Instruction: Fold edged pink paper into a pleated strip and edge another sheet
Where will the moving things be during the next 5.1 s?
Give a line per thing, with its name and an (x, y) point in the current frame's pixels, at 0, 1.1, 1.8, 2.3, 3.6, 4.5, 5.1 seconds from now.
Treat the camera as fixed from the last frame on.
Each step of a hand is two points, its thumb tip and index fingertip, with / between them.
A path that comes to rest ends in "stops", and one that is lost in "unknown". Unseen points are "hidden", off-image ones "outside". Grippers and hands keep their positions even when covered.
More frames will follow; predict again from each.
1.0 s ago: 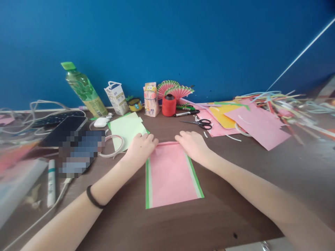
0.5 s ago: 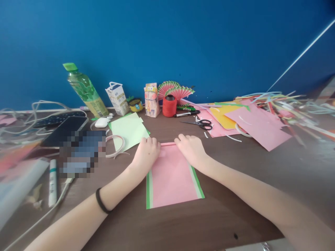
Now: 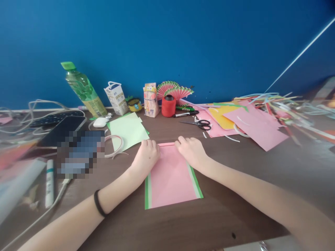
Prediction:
pink paper sheet with green edges: (171, 173) (171, 174) (171, 174) (171, 175) (167, 159) (166, 135) (167, 139)
left hand: (149, 150)/(151, 152) (154, 155)/(159, 146) (156, 153)/(161, 146) (156, 149)/(159, 147) (155, 135)/(155, 136) (157, 145)/(156, 147) (156, 152)/(155, 155)
right hand: (184, 146)/(181, 148) (172, 151)/(169, 143) (172, 153)/(166, 144) (174, 146)/(173, 148) (178, 133)/(178, 135) (183, 143)/(184, 144) (183, 150)/(185, 151)

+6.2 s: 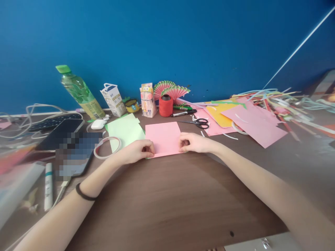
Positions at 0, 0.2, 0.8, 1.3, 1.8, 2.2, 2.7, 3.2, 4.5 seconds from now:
left hand: (154, 155)/(152, 156) (153, 156)/(151, 156) (153, 156)/(151, 156) (153, 156)/(151, 156) (152, 154)/(165, 154) (150, 154)/(166, 157) (151, 154)/(165, 157) (150, 154)/(165, 158) (152, 154)/(150, 154)
right hand: (180, 151)/(183, 150) (180, 152)/(183, 150) (180, 152)/(183, 150) (180, 152)/(182, 149) (178, 151)/(171, 152) (180, 149)/(167, 156) (182, 149)/(168, 157) (179, 151)/(170, 157) (180, 155)/(178, 153)

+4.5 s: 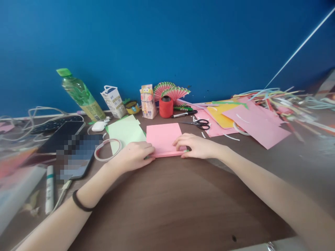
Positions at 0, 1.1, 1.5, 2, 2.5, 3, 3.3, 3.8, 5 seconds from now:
pink paper sheet with green edges: (165, 140) (173, 166) (171, 174) stops
left hand: (153, 156)/(151, 156) (151, 142)/(152, 145) (149, 149)/(152, 151) (147, 148)/(151, 152) (148, 149)/(148, 152) (147, 148)/(149, 150) (147, 149)/(149, 151) (147, 148)/(149, 151) (149, 153)/(151, 157)
right hand: (181, 157)/(179, 154) (184, 137)/(181, 139) (184, 146)/(181, 148) (187, 144)/(182, 148) (189, 145)/(183, 148) (189, 144)/(183, 148) (188, 145)/(183, 148) (189, 145)/(183, 149) (186, 149)/(184, 154)

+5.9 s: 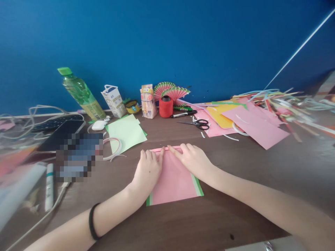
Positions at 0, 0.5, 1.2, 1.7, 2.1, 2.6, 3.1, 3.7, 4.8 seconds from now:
pink paper sheet with green edges: (172, 174) (172, 174) (172, 174) (171, 174) (170, 177) (167, 170) (166, 143) (166, 133) (166, 140)
left hand: (152, 162)/(162, 150) (151, 162)/(161, 150) (152, 160)/(162, 151) (160, 153)/(161, 148) (158, 152)/(161, 150) (156, 147)/(158, 147) (143, 138)/(154, 131) (152, 144)/(151, 147) (155, 152)/(154, 155)
right hand: (185, 153)/(170, 147) (183, 153)/(170, 149) (180, 154)/(170, 148) (175, 150)/(173, 148) (176, 150)/(175, 151) (176, 145)/(176, 146) (188, 135)/(182, 133) (182, 141)/(181, 142) (183, 149)/(185, 147)

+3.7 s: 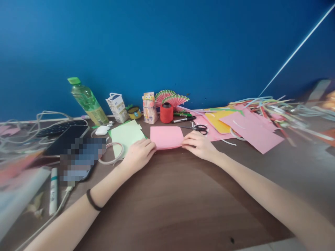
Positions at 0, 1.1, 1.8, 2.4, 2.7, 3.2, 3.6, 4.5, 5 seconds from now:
pink paper sheet with green edges: (167, 138) (167, 145) stops
left hand: (154, 149)/(153, 151) (157, 156)/(156, 159) (157, 157)/(155, 160) (157, 157)/(155, 159) (157, 157)/(155, 159) (157, 156)/(169, 155) (158, 156)/(171, 158) (158, 158)/(166, 160) (156, 157)/(158, 161)
right hand: (183, 146)/(182, 147) (183, 153)/(186, 152) (183, 153)/(186, 152) (183, 154)/(187, 152) (184, 154)/(186, 152) (184, 154)/(177, 153) (184, 153)/(174, 159) (184, 155)/(181, 159) (185, 153)/(181, 156)

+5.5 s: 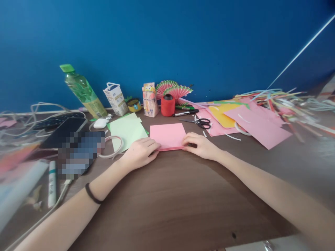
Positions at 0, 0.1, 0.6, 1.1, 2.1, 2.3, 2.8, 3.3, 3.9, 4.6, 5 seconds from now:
pink paper sheet with green edges: (169, 137) (168, 136) (170, 133) (172, 161) (170, 164) stops
left hand: (157, 150)/(159, 149) (156, 147)/(158, 147) (149, 130)/(154, 131) (150, 133)/(154, 133) (149, 144)/(152, 147) (149, 144)/(151, 147) (149, 144)/(151, 148) (149, 145)/(151, 148) (148, 146)/(151, 147) (153, 147)/(152, 150) (149, 148)/(151, 154)
right hand: (184, 148)/(183, 149) (184, 146)/(182, 148) (193, 130)/(187, 132) (191, 132)/(189, 133) (185, 142)/(180, 145) (186, 142)/(181, 145) (188, 142)/(181, 146) (188, 142)/(183, 146) (188, 143)/(185, 148) (187, 145)/(187, 150) (188, 145)/(187, 151)

